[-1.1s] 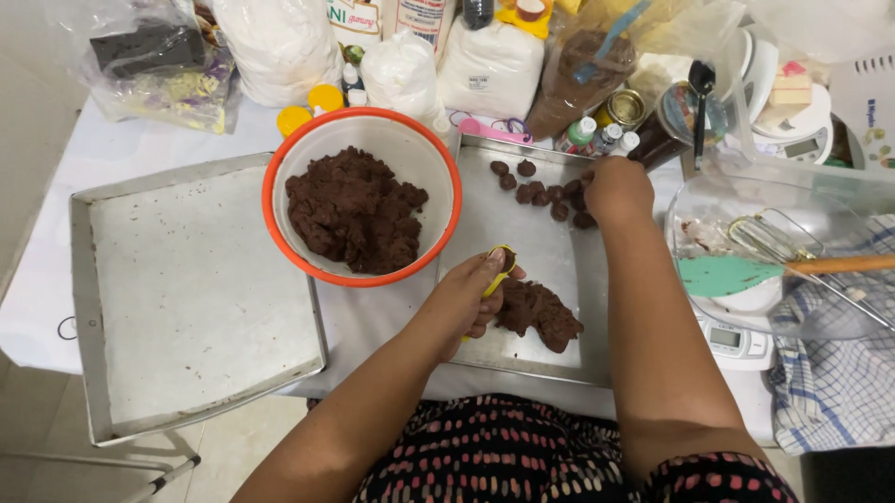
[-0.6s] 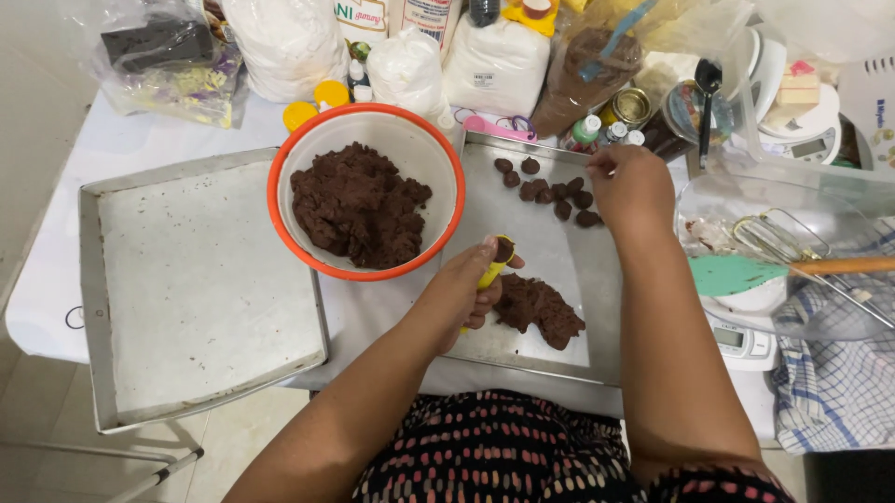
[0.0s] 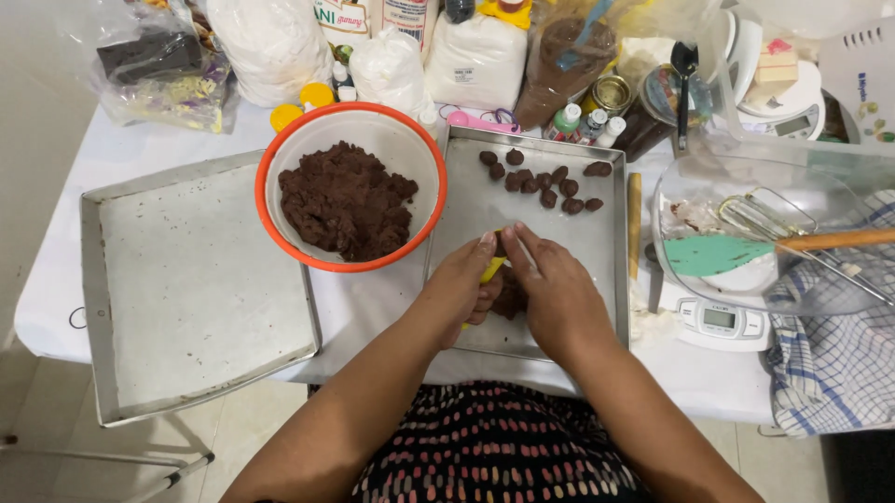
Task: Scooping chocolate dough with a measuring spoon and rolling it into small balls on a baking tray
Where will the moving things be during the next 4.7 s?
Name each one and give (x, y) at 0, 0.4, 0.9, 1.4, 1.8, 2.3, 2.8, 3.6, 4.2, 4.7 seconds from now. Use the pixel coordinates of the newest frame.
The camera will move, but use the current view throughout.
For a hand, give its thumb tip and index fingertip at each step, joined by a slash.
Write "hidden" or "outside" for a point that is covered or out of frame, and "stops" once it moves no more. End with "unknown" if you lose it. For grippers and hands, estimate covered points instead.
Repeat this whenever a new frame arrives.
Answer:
yellow measuring spoon: (491, 270) (495, 275) (504, 278) (505, 276) (497, 272) (495, 274) (496, 267) (483, 252) (505, 272) (499, 279)
small chocolate dough ball: (501, 245) (508, 251) (516, 259) (512, 256) (507, 253) (511, 253) (514, 252) (597, 154) stops
left hand: (492, 233)/(511, 246) (495, 237)/(515, 251) (510, 246)/(525, 259) (510, 244)/(523, 263) (495, 232)/(517, 270) (496, 232)/(515, 264) (493, 230)/(514, 259) (478, 218)/(510, 244) (505, 239)/(523, 268) (503, 249)/(519, 276)
right hand: (537, 280)/(506, 233) (543, 287)/(502, 238) (545, 263)/(521, 238) (509, 255)/(511, 238) (511, 266)/(510, 233) (506, 272)/(502, 254) (515, 258)/(517, 246) (520, 290)/(513, 277) (530, 268)/(525, 239) (521, 266)/(512, 242)

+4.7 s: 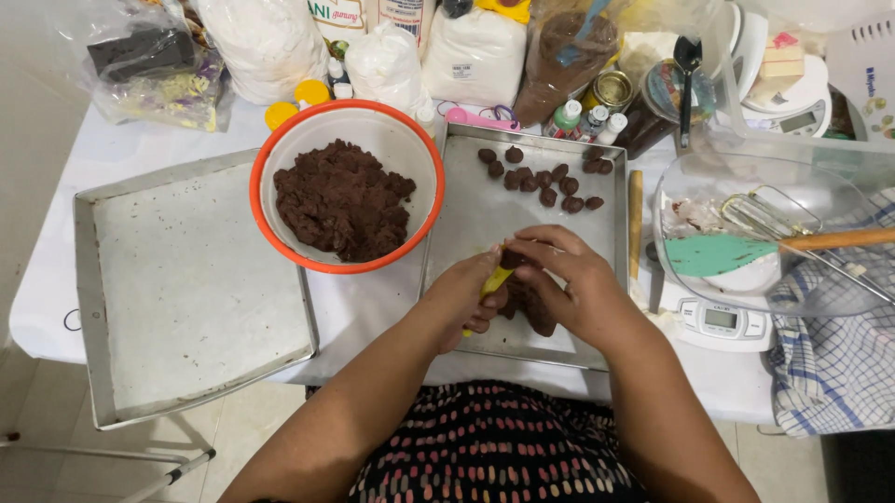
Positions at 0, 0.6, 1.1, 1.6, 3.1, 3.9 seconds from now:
small chocolate dough ball: (510, 258) (500, 246) (498, 247) (495, 249) (520, 257) hidden
left hand: (499, 250)/(515, 277) (485, 230)/(517, 257) (483, 230)/(502, 254) (479, 225)/(509, 261) (509, 255)/(514, 263) (493, 241)/(509, 257)
right hand: (515, 267)/(506, 243) (537, 254)/(528, 259) (527, 270)/(488, 238) (534, 265)/(499, 232) (505, 267)/(510, 234) (499, 270)/(496, 249)

